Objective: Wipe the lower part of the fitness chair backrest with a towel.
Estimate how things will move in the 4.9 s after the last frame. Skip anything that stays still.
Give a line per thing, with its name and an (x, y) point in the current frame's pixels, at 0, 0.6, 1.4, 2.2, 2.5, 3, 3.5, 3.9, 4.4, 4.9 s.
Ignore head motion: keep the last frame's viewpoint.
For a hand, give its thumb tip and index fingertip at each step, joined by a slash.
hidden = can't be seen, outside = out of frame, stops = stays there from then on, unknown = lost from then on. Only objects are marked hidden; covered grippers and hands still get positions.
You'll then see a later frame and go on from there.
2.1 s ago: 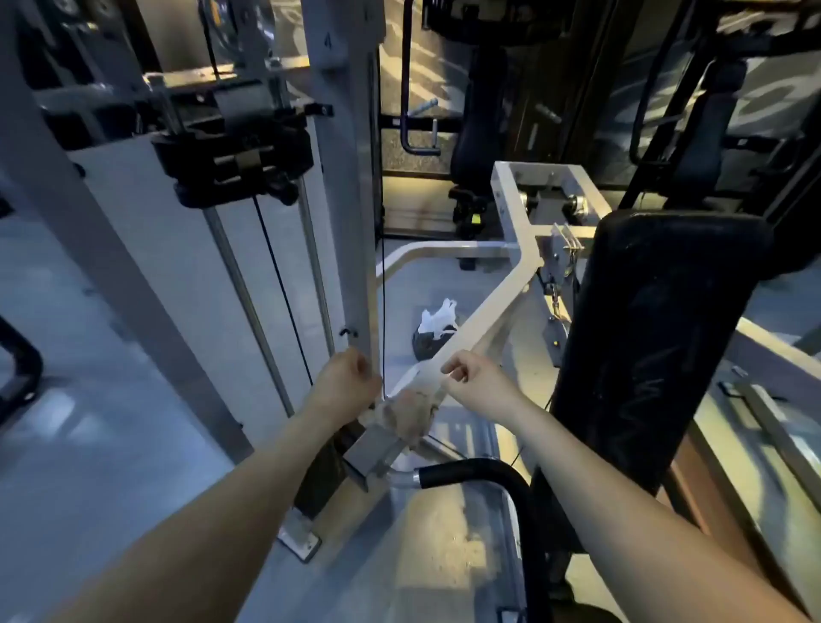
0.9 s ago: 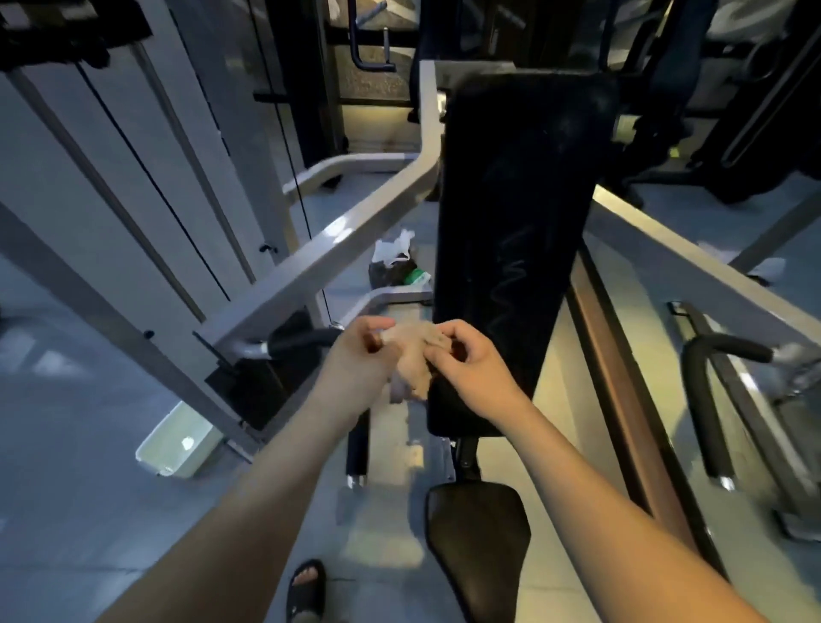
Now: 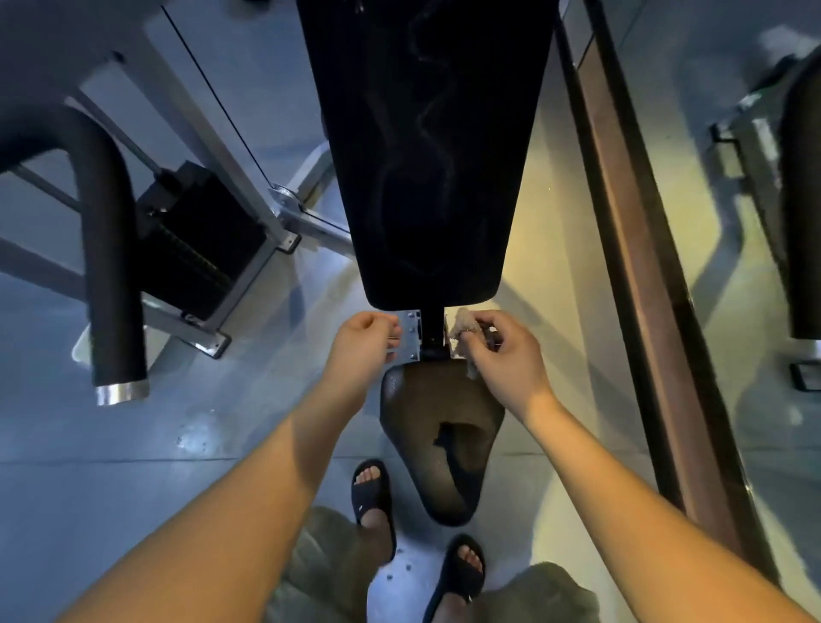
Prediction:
small gray towel: (466, 334) (450, 292) (452, 280) (484, 293) (450, 301) (472, 301) (478, 290) (495, 274) (462, 286) (453, 289)
left hand: (385, 323)/(399, 325) (370, 269)/(371, 265) (366, 278)/(366, 265) (364, 271)/(367, 262) (368, 278)/(363, 260) stops
right hand: (467, 332)/(465, 319) (452, 301)/(455, 283) (458, 288)/(458, 278) (484, 303)/(484, 298) (455, 311)/(457, 306) (462, 300)/(476, 296) (483, 297)/(482, 294) (499, 281)/(500, 277) (464, 292)/(464, 290) (454, 294)/(459, 294)

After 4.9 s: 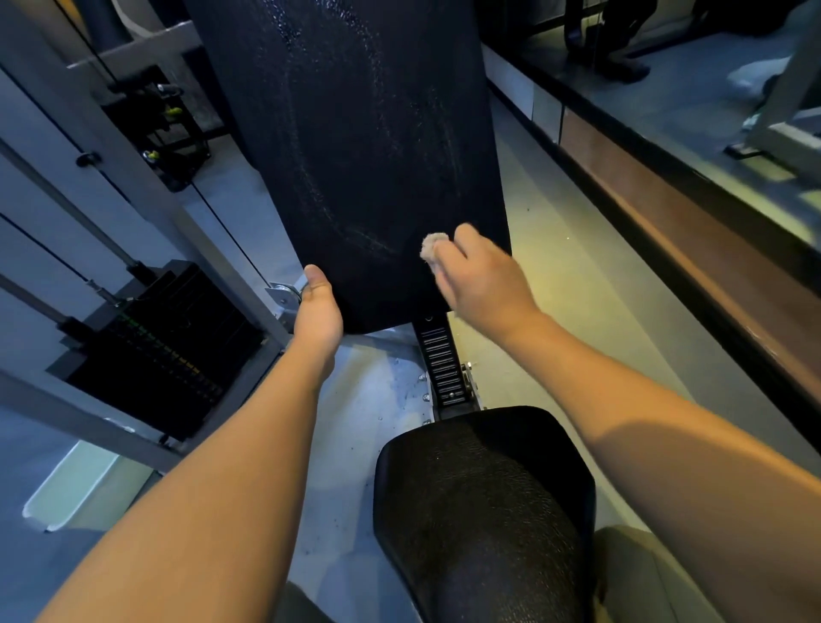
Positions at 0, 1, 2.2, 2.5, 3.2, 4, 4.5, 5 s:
small gray towel: (434, 248) (462, 156) (507, 151) (504, 143) (511, 204) (502, 144) (480, 174) (454, 170)
left hand: (306, 261)/(323, 280) (307, 263)/(328, 280) (309, 259)/(322, 279) (306, 262)/(324, 285) (348, 240)/(264, 196) (357, 253)/(275, 212) (355, 255)/(273, 212) (351, 259)/(270, 215)
right hand: (440, 264)/(448, 263) (467, 178)/(476, 175) (513, 152)/(497, 160) (506, 148)/(492, 157) (508, 203)/(488, 219) (506, 157)/(496, 131) (484, 199)/(479, 169) (476, 185)/(466, 164)

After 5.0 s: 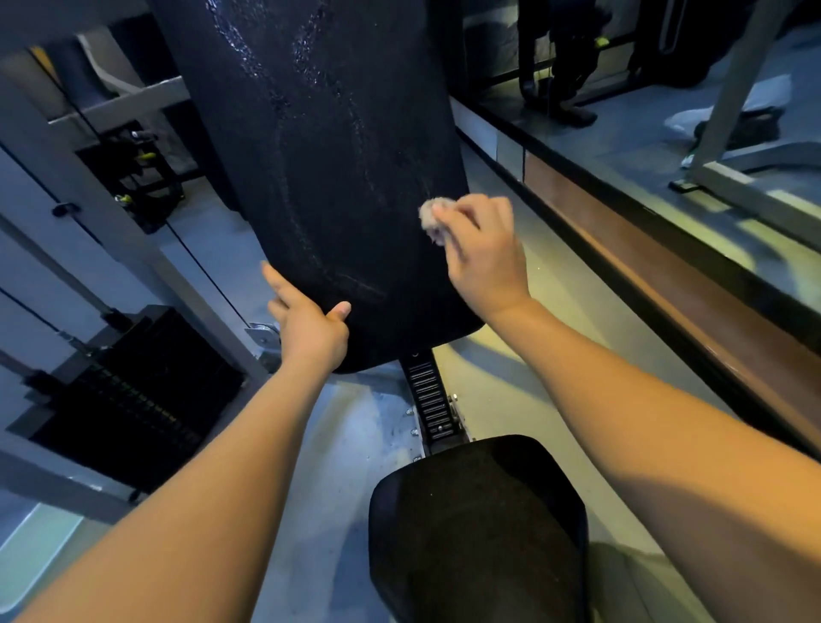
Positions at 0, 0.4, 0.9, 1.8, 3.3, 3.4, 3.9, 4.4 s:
small gray towel: (434, 218) (429, 204) (427, 157) (422, 230) (501, 294) (500, 281) (489, 266) (479, 336)
right hand: (454, 231)/(444, 213) (447, 217)/(438, 204) (446, 175)/(441, 161) (440, 246)/(434, 234) (501, 296)/(492, 294) (496, 274)/(484, 274) (493, 274)/(485, 283) (490, 323)/(470, 331)

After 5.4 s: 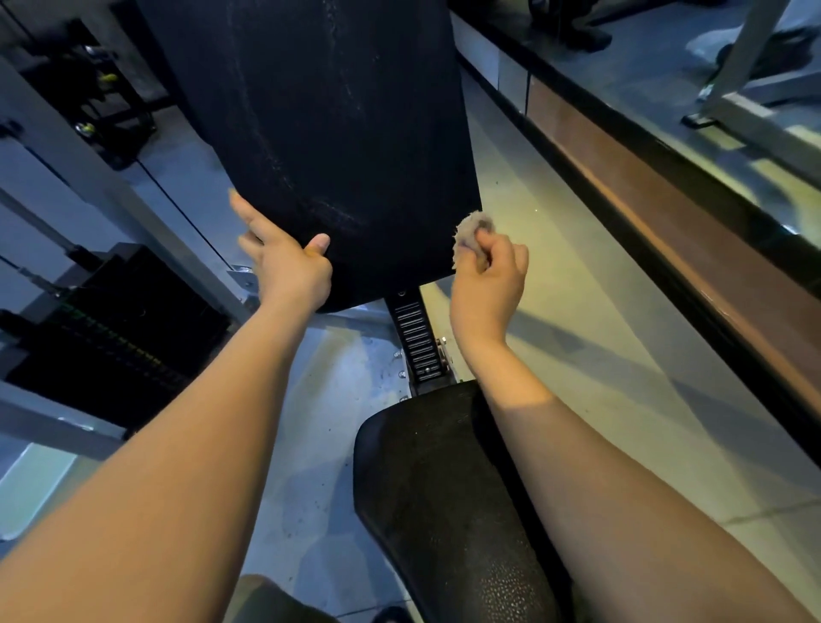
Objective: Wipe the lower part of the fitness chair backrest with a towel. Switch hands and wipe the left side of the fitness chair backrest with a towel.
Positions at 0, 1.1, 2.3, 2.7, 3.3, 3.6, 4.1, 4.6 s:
small gray towel: (471, 238) (446, 217) (330, 286) (348, 282) (343, 272) (335, 257) (304, 255) (291, 257)
left hand: (316, 235)/(229, 192) (318, 236)/(239, 206) (325, 296)/(319, 285) (307, 279)/(301, 272) (353, 282)/(353, 272) (336, 265)/(335, 253) (324, 266)/(308, 250) (299, 274)/(295, 262)
right hand: (474, 250)/(470, 241) (455, 241)/(452, 229) (338, 279)/(332, 254) (374, 258)/(384, 255) (388, 263)/(386, 266) (394, 258)/(392, 264) (397, 237)/(397, 241) (377, 265)/(402, 228)

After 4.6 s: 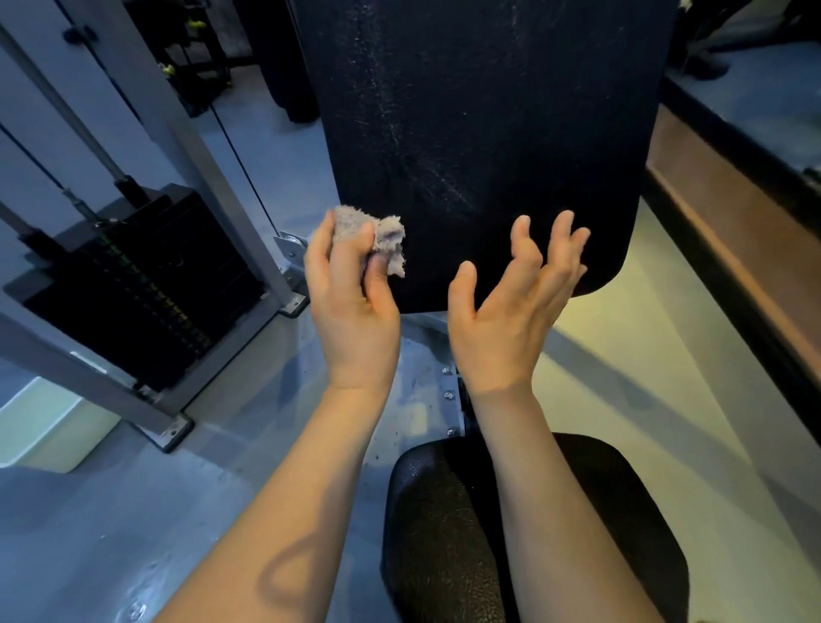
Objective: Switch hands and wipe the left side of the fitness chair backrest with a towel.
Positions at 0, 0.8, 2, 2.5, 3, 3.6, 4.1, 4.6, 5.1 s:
small gray towel: (372, 236) (342, 256) (405, 319) (466, 324) (403, 242) (449, 262) (473, 183) (522, 175) (529, 181)
left hand: (376, 260)/(374, 243) (348, 271)/(345, 270) (416, 311)/(419, 300) (477, 326)/(493, 312) (386, 305)/(396, 224) (411, 291)/(450, 243) (441, 203)/(462, 165) (496, 171)/(517, 142) (518, 190)/(519, 163)
right hand: (475, 269)/(519, 229) (469, 271)/(525, 224) (507, 283)/(523, 240) (528, 280)/(526, 253) (532, 282)/(524, 256) (539, 280)/(536, 248) (511, 278)/(537, 241) stops

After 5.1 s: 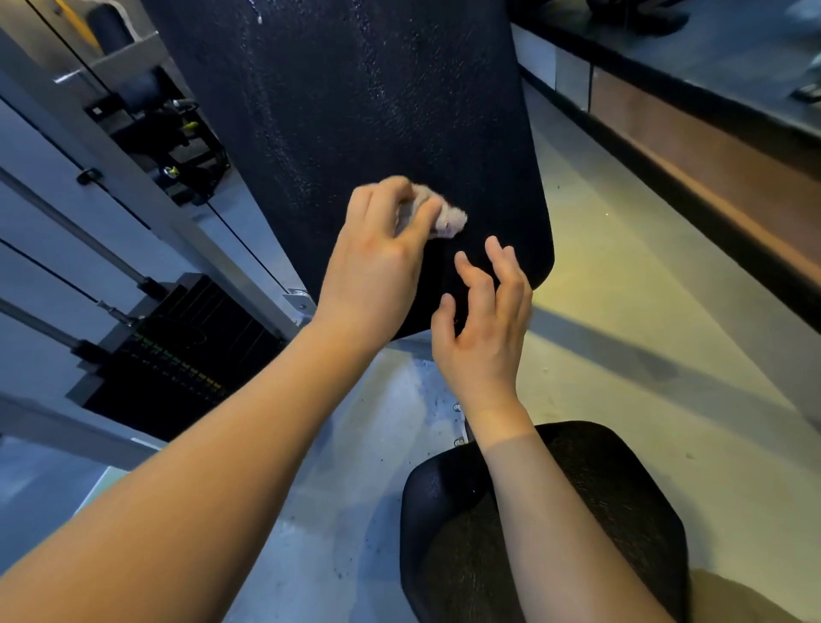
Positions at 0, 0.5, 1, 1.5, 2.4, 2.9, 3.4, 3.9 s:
small gray towel: (432, 213) (417, 217) (338, 222) (332, 212) (342, 292) (312, 271) (270, 223) (239, 196)
left hand: (421, 225)/(422, 200) (399, 236)/(416, 208) (317, 238)/(330, 203) (327, 236)/(326, 195) (338, 321)/(340, 279) (305, 295)/(306, 262) (253, 226)/(270, 206) (240, 188)/(232, 182)
right hand: (457, 298)/(465, 258) (491, 293)/(474, 261) (473, 291)/(473, 252) (439, 290)/(459, 244) stops

